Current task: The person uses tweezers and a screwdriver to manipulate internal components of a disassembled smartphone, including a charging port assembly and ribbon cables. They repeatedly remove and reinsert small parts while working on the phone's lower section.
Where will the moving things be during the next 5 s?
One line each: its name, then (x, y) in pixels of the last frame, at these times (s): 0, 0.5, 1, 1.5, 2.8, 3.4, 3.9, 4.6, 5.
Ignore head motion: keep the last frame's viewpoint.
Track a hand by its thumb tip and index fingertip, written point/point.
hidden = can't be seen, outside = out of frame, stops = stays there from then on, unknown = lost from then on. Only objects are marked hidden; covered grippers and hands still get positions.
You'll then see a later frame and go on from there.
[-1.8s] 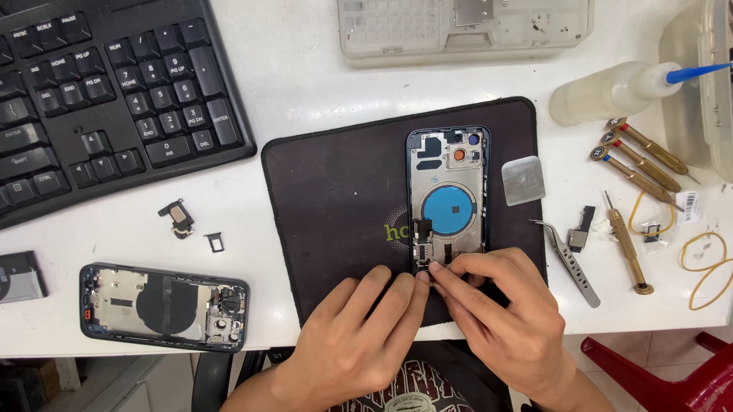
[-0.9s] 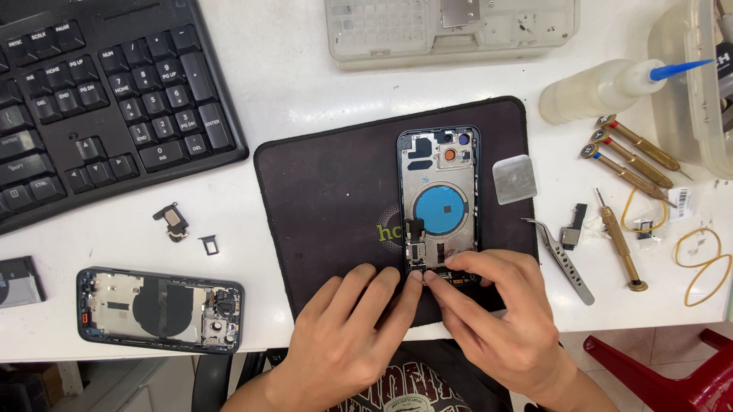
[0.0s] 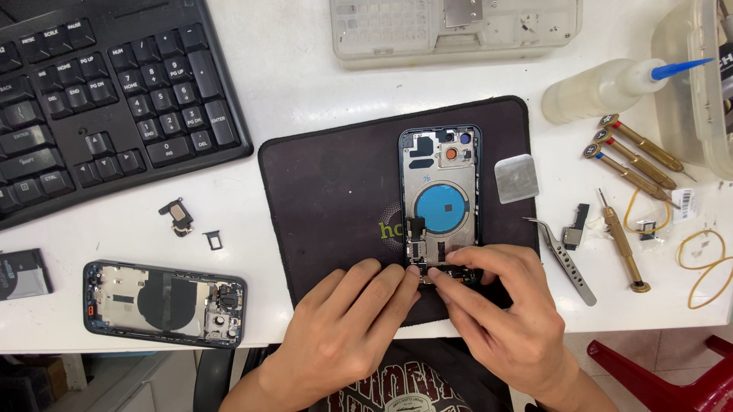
curved metal tweezers: (566, 260) (566, 260) (566, 260) (564, 254) (472, 276) (472, 276) (474, 275) (484, 287) (451, 296)
right hand: (446, 289)/(436, 271) (447, 289)/(433, 269) (450, 289)/(441, 271) (570, 267)/(586, 244) (481, 286)/(460, 262) (482, 288)/(460, 262) (482, 286)/(460, 260) (479, 289)/(477, 262) (433, 289)/(441, 253)

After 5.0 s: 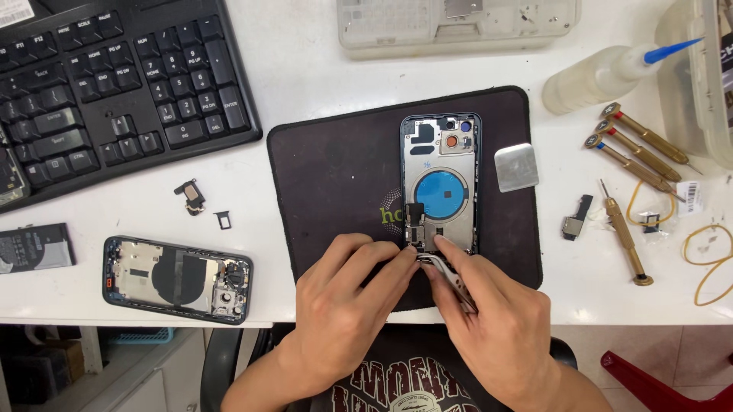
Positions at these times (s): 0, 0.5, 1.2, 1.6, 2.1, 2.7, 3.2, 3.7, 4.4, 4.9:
phone housing with blue disc: (440, 192) (440, 192) (440, 192) (440, 192) (440, 192) (440, 192) (440, 192) (438, 186) (431, 209) (408, 243)
curved metal tweezers: (454, 282) (467, 281) (478, 274) (485, 298) (489, 334) (468, 367) (465, 373) (514, 322) (523, 317) (485, 310)
small black phone component: hidden (417, 261) (430, 284) (433, 301) (435, 310) (435, 311) (443, 313) (475, 283) (481, 284) (454, 280)
left hand: (408, 273)/(409, 246) (408, 274)/(407, 250) (428, 303)/(419, 266) (426, 311)/(425, 296) (429, 318)/(433, 305) (427, 315)/(426, 304) (435, 316)/(433, 312) (402, 205)/(455, 187) (414, 224)/(419, 190) (416, 310)/(435, 286)
right hand: (436, 275)/(443, 239) (430, 275)/(431, 246) (447, 287)/(448, 283) (449, 308)/(451, 292) (459, 315)/(462, 291) (452, 333)/(446, 315) (438, 327)/(458, 306) (478, 288)/(495, 272) (479, 299)/(498, 273) (470, 309)/(478, 274)

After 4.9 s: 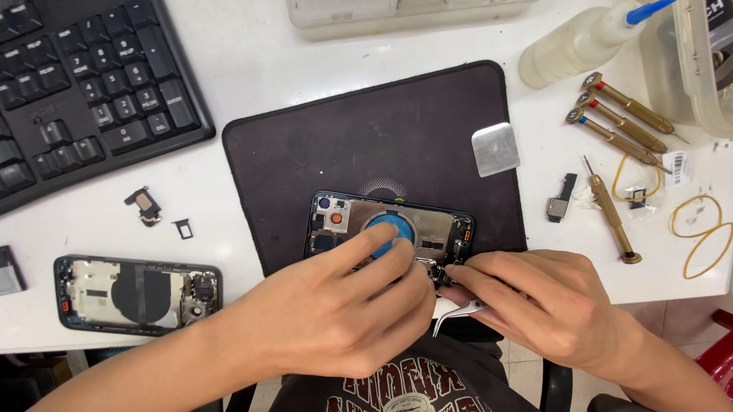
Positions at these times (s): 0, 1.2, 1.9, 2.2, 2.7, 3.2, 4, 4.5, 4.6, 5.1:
curved metal tweezers: (474, 307) (475, 305) (473, 303) (470, 300) (469, 302) (471, 305) (490, 280) (491, 288) (491, 287) (488, 267)
left hand: (399, 313)/(418, 287) (396, 301)/(387, 298) (380, 302)/(373, 284) (382, 306)/(388, 276) (373, 307)/(367, 300) (400, 346)/(408, 291) (411, 322)/(435, 283) (427, 317)/(438, 285) (427, 317)/(438, 284) (421, 315)/(436, 280)
right hand: (459, 305)/(465, 268) (467, 307)/(476, 276) (462, 303)/(455, 266) (458, 300)/(450, 263) (464, 304)/(465, 271) (464, 303)/(453, 263) (483, 285)/(476, 260) (487, 297)/(470, 274) (488, 291)/(473, 271) (482, 269)/(482, 247)

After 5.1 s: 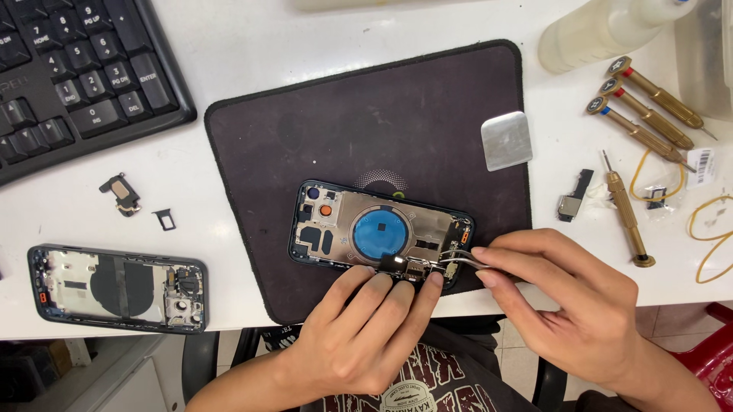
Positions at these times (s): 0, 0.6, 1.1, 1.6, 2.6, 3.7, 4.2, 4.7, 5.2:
phone housing with blue disc: (381, 233) (381, 233) (380, 234) (379, 224) (414, 196) (419, 186) stops
curved metal tweezers: (493, 267) (495, 277) (506, 236) (487, 264) (487, 271) (450, 264) stops
left hand: (415, 315)/(434, 279) (409, 313)/(432, 276) (405, 319)/(430, 277) (391, 309)/(381, 287) (374, 301)/(378, 275) (384, 291)/(388, 261) (386, 291)/(389, 261) (382, 297)/(387, 261) (380, 296)/(388, 261)
right hand: (485, 268)/(487, 245) (491, 282)/(485, 263) (490, 242)/(488, 220) (475, 256)/(474, 231) (477, 268)/(478, 246) (450, 273)/(428, 246) (450, 278)/(430, 249) (455, 284)/(432, 251) (456, 284)/(430, 252)

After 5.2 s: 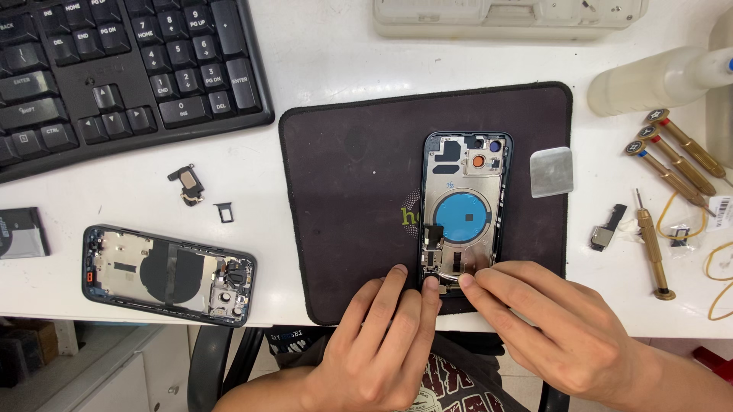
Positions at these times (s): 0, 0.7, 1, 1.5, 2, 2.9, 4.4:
curved metal tweezers: (490, 293) (491, 294) (490, 292) (500, 286) (487, 305) outside outside
brass precision screwdriver: hidden hidden hidden hidden hidden (664, 249) (603, 133)
left hand: (422, 313)/(434, 281) (424, 311)/(433, 285) (423, 314)/(435, 283) (429, 319)/(436, 282) (439, 311)/(434, 284) (443, 300)/(444, 266) (412, 291)/(406, 272)
right hand: (493, 308)/(475, 276) (493, 314)/(476, 278) (493, 312)/(473, 278) (488, 288)/(490, 272) (479, 296)/(487, 272) (718, 244)/outside (568, 135)/outside

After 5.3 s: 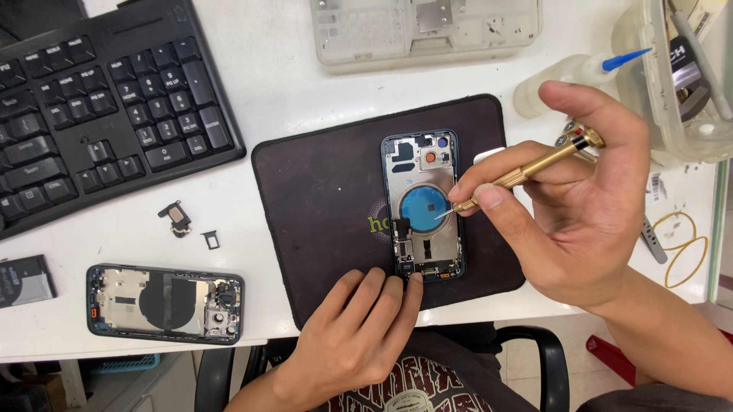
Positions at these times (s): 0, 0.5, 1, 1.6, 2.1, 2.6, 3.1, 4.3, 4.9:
phone housing with blue disc: (424, 207) (424, 207) (424, 207) (424, 207) (424, 207) (424, 207) (424, 207) (436, 214) (440, 218)
brass precision screwdriver: (521, 174) (607, 240) (597, 260) (500, 285) (483, 279) (486, 272) (481, 279) (470, 287) (478, 305)
black and silver speaker module: (554, 217) (554, 217) (560, 225) (449, 268) (440, 269) (446, 268) (445, 273) (444, 279) (449, 282)
left hand: (400, 310)/(412, 279) (402, 308)/(417, 278) (406, 307)/(419, 281) (404, 307)/(417, 277) (408, 304)/(418, 276) (419, 320)/(413, 295) (417, 316)/(417, 295) (420, 309)/(435, 281) (419, 313)/(432, 280)
right hand: (491, 187)/(556, 97) (567, 249)/(578, 209) (555, 240)/(577, 227) (470, 285)/(473, 263) (479, 286)/(469, 265) (487, 274)/(470, 257) (481, 275)/(460, 261) (476, 284)/(460, 273) (473, 296)/(470, 261)

